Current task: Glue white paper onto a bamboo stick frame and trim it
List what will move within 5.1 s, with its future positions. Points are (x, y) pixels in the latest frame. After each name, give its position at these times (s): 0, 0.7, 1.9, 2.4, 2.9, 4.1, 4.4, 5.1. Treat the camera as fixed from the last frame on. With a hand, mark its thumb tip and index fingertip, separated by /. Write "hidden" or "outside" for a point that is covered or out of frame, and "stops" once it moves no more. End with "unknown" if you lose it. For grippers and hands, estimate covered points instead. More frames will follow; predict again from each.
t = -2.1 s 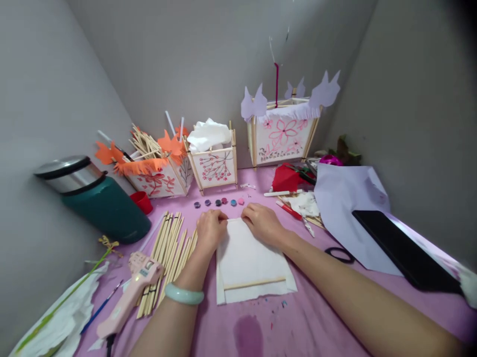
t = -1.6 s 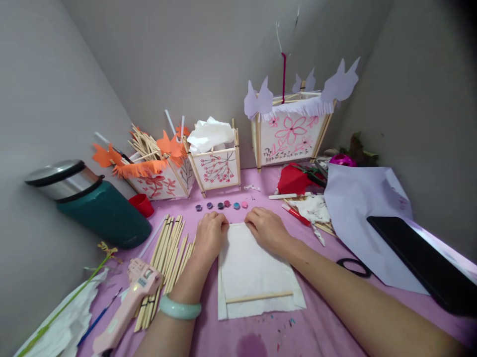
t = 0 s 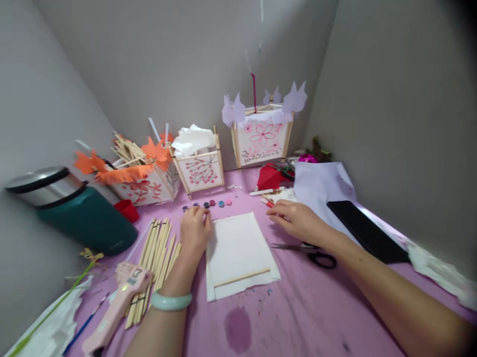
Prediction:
pink hot glue gun: (124, 295) hidden (215, 261) (263, 243) (264, 247) (259, 260) (259, 261) (255, 246)
translucent glue stick: (136, 243) (136, 243) (136, 243) (136, 243) (136, 243) (164, 216) (153, 225) (133, 242)
left hand: (208, 215)/(209, 213) (174, 220)/(175, 218) (207, 301)/(206, 289) unknown
right hand: (272, 215)/(266, 217) (269, 242)/(266, 244) (213, 298)/(202, 293) (241, 259)/(231, 256) (241, 270)/(233, 267) (234, 284)/(231, 281) (233, 286)/(231, 282) (240, 265)/(232, 244)

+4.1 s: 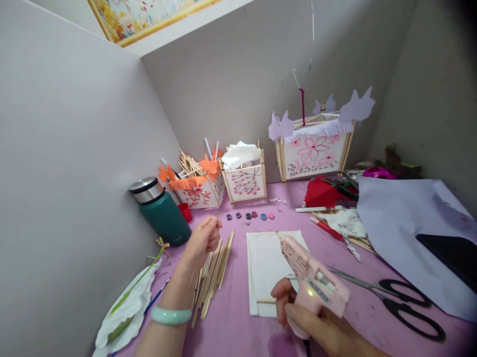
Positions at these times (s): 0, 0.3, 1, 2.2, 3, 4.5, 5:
pink hot glue gun: (312, 286) (311, 287) (305, 268) (291, 253) (287, 253) (287, 251) (277, 245)
translucent glue stick: (218, 221) (207, 228) (191, 238) stops
right hand: (283, 302)/(278, 299) (281, 305)/(278, 301) (288, 285)/(279, 260) (286, 278)/(277, 261) (284, 278)/(275, 262) (285, 279)/(275, 263) (272, 267)/(267, 256)

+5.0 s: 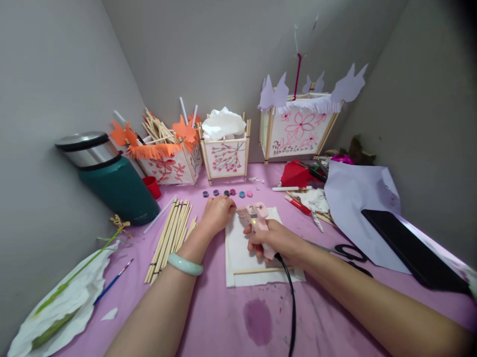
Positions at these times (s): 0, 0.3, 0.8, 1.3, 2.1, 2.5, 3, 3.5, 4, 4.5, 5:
pink hot glue gun: (256, 220) (252, 215) (251, 212) (252, 214) (278, 225) (283, 224) (288, 228) (288, 228) (293, 228) (307, 221) (329, 213)
right hand: (251, 241)/(245, 231) (246, 231)/(242, 230) (244, 229)/(244, 236) (246, 229)/(247, 241) (268, 242)/(262, 234) (271, 242)/(265, 234) (271, 242)/(267, 233) (273, 242)/(268, 232) (277, 241)/(272, 231) (286, 231)/(284, 222) (303, 223)/(300, 213)

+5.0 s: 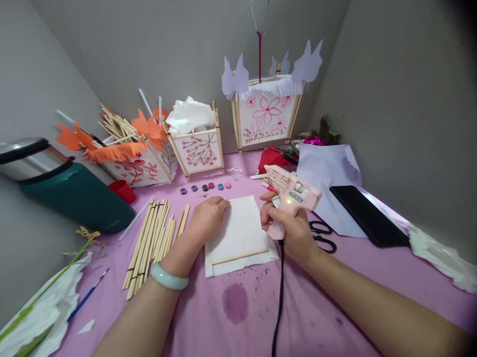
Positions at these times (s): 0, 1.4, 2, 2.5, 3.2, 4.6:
pink hot glue gun: (291, 196) (299, 246) (263, 263) (236, 267) (235, 268) (292, 262)
left hand: (220, 210)/(230, 206) (278, 300)/(276, 275) (217, 301)/(218, 279) (213, 300)/(219, 281) (212, 301)/(218, 283) (218, 306)/(219, 284)
right hand: (268, 209)/(267, 200) (287, 261)/(279, 253) (254, 288)/(251, 291) (231, 293)/(237, 312) (231, 294)/(243, 319) (285, 283)/(299, 308)

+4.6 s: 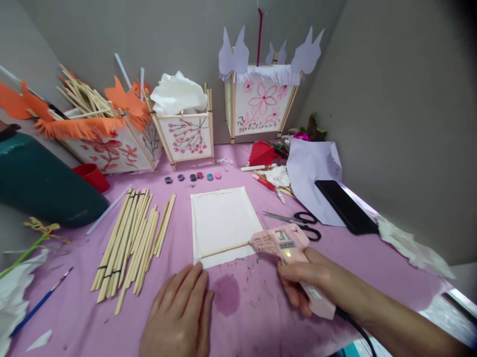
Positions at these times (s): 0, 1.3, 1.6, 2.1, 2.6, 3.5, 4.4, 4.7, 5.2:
pink hot glue gun: (289, 249) (310, 249) (321, 255) (186, 242) (108, 242) (115, 245) stops
left hand: (208, 299)/(210, 276) (209, 300)/(209, 276) (208, 301)/(212, 279) (191, 311)/(202, 293) (101, 282)/(97, 286) (223, 261)/(223, 258) (225, 259)/(223, 261) (229, 258)/(223, 261) (224, 252)/(221, 261)
right hand: (279, 270)/(294, 293) (299, 271)/(314, 298) (301, 274)/(300, 288) (213, 286)/(193, 286) (271, 256)/(265, 253) (276, 246)/(269, 249) (270, 238)/(268, 244) (270, 239)/(269, 244) (274, 246)/(270, 245)

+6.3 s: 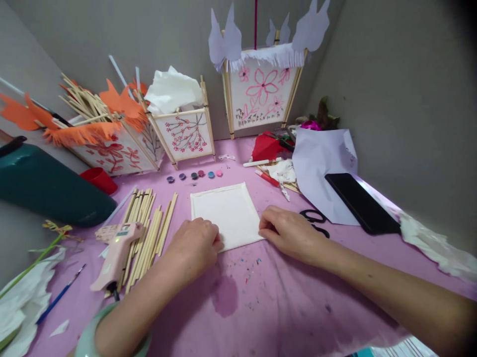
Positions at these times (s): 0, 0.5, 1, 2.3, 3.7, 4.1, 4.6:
left hand: (216, 239)/(213, 248) (216, 239)/(214, 248) (194, 235)/(191, 240) (191, 248)/(191, 252) (204, 268)/(221, 246) (208, 269)/(227, 243) (222, 267)/(239, 245)
right hand: (266, 228)/(266, 233) (257, 236)/(251, 240) (245, 252)/(238, 252) (239, 251)/(243, 257) (240, 255)/(232, 253) (266, 240)/(253, 237) (259, 255)/(242, 241)

